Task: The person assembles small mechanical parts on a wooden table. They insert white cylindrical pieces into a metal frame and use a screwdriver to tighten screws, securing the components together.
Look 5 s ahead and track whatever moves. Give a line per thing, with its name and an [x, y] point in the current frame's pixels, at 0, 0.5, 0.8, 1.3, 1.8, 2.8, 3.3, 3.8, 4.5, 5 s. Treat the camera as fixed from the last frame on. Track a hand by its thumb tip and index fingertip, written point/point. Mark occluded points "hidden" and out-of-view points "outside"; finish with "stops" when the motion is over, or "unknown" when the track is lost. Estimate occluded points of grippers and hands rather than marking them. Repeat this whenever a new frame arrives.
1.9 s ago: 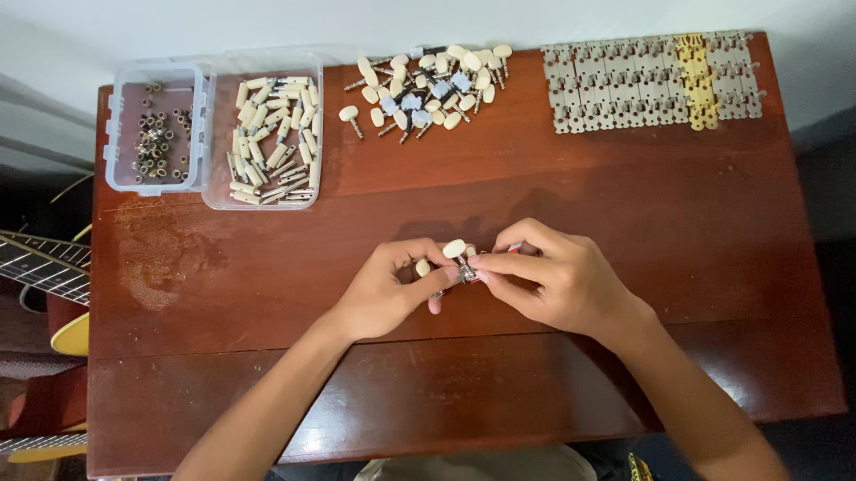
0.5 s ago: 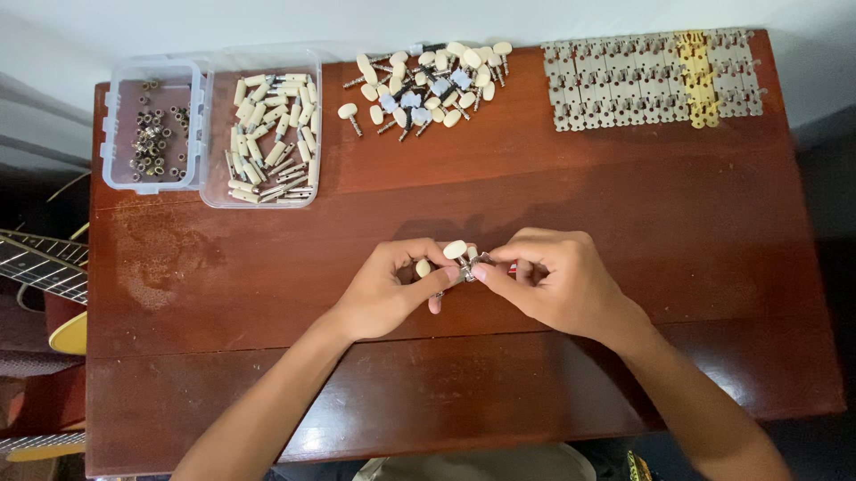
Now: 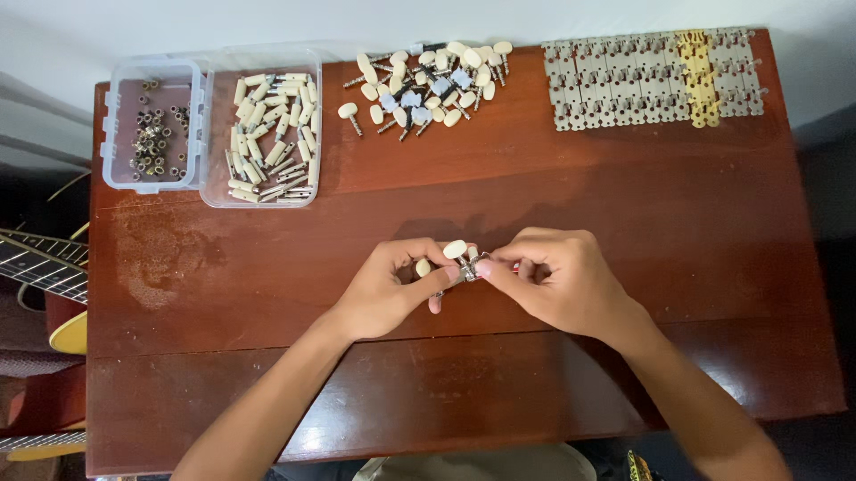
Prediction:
metal guitar tuner assembly with cream knobs: [453, 270] [454, 268] [455, 268] [454, 268] [453, 268] [454, 269] [455, 269] [454, 267] [449, 266] [413, 274]
left hand: [451, 273]/[460, 279] [452, 271]/[458, 279] [452, 273]/[458, 279] [451, 271]/[459, 279] [451, 274]/[459, 278] [450, 273]/[458, 279] [451, 274]/[456, 280] [443, 275]/[451, 273] [445, 273]/[445, 283] [433, 284]/[444, 286]
right hand: [490, 266]/[493, 268] [499, 256]/[499, 269] [500, 257]/[501, 270] [492, 261]/[493, 263] [487, 264]/[492, 262] [507, 252]/[506, 260] [528, 226]/[525, 203] [468, 157]/[467, 137] [169, 130]/[177, 139] [160, 133]/[162, 151]

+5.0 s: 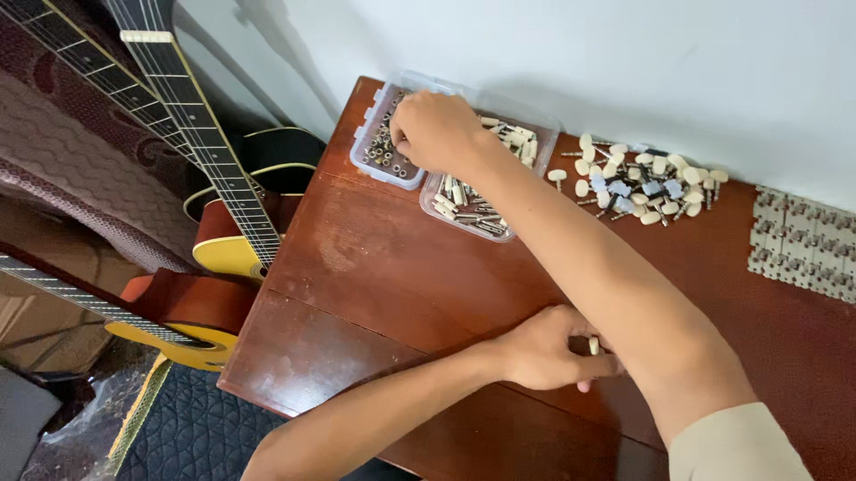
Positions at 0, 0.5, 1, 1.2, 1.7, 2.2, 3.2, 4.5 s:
metal guitar tuner assembly with cream knobs: [595, 347] [593, 349] [594, 347] [614, 356] [630, 365] [636, 358] [647, 363] [640, 360]
tiny metal screw: hidden hidden hidden hidden [594, 246] [719, 373] [681, 378] [668, 369]
left hand: [615, 366]/[625, 373] [610, 367]/[618, 370] [611, 366]/[617, 371] [613, 368]/[617, 374] [625, 375]/[630, 378] [635, 371]/[634, 373] [641, 365]/[649, 371] [638, 365]/[644, 370]
right hand: [409, 135]/[400, 148] [400, 145]/[394, 154] [405, 145]/[417, 153] [412, 148]/[414, 154] [588, 253]/[595, 250] [733, 382]/[728, 374] [699, 382]/[681, 386] [680, 376]/[676, 367]

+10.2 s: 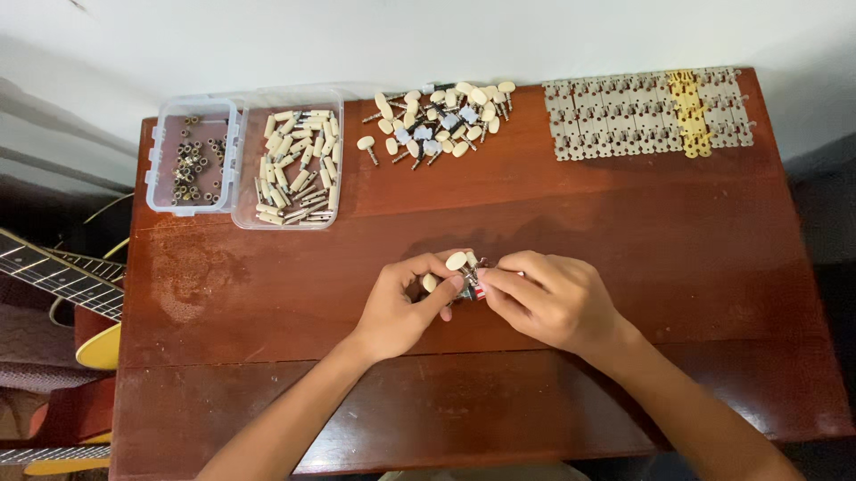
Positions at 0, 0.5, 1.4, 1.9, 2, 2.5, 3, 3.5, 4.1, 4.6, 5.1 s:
metal guitar tuner assembly with cream knobs: [456, 275] [456, 275] [456, 273] [456, 274] [456, 274] [448, 267] [426, 249] stops
screwdriver with American flag handle: [484, 291] [484, 291] [484, 291] [484, 291] [484, 291] [496, 287] [535, 261] [521, 267] [516, 270] stops
left hand: [457, 281]/[464, 283] [463, 279]/[469, 281] [460, 278]/[466, 282] [457, 280]/[459, 284] [459, 278]/[463, 282] [454, 276]/[458, 280] [430, 257]/[436, 263] stops
right hand: [494, 269]/[488, 280] [487, 276]/[491, 282] [493, 269]/[490, 275] [489, 273]/[492, 272] [491, 272]/[492, 271] [484, 289]/[494, 279] [528, 281]/[532, 262] [524, 283]/[520, 254] [522, 277]/[527, 263] [523, 272]/[523, 261] [521, 270]/[520, 261]

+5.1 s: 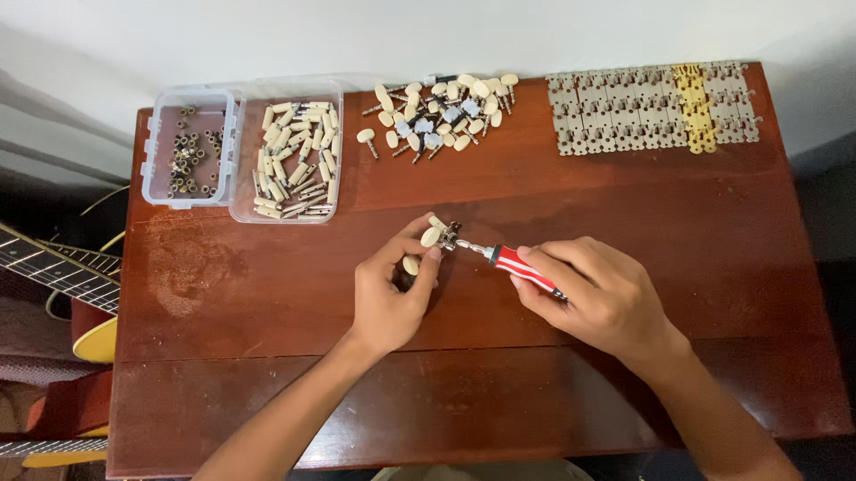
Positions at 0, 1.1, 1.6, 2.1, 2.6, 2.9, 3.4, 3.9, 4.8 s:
right hand: [524, 266]/[523, 258] [512, 272]/[510, 271] [511, 278]/[522, 258] [523, 280]/[534, 258] [513, 282]/[517, 259] [518, 287]/[518, 263] [514, 287]/[533, 267] [519, 282]/[542, 265] [516, 283]/[544, 267]

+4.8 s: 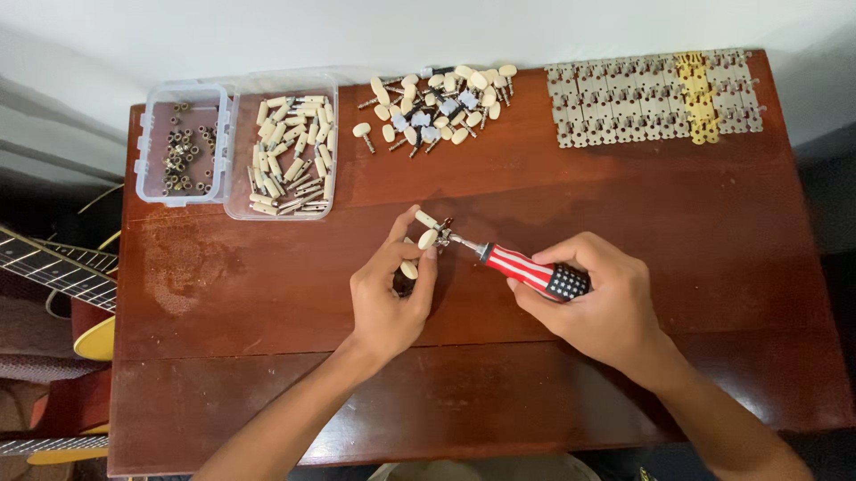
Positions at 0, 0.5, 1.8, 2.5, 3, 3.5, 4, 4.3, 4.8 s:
right hand: [514, 278]/[543, 262] [512, 284]/[531, 251] [513, 282]/[523, 256] [514, 277]/[530, 258] [511, 281]/[537, 261] [513, 291]/[526, 267] [518, 282]/[543, 262] [513, 284]/[523, 260] [517, 283]/[545, 261]

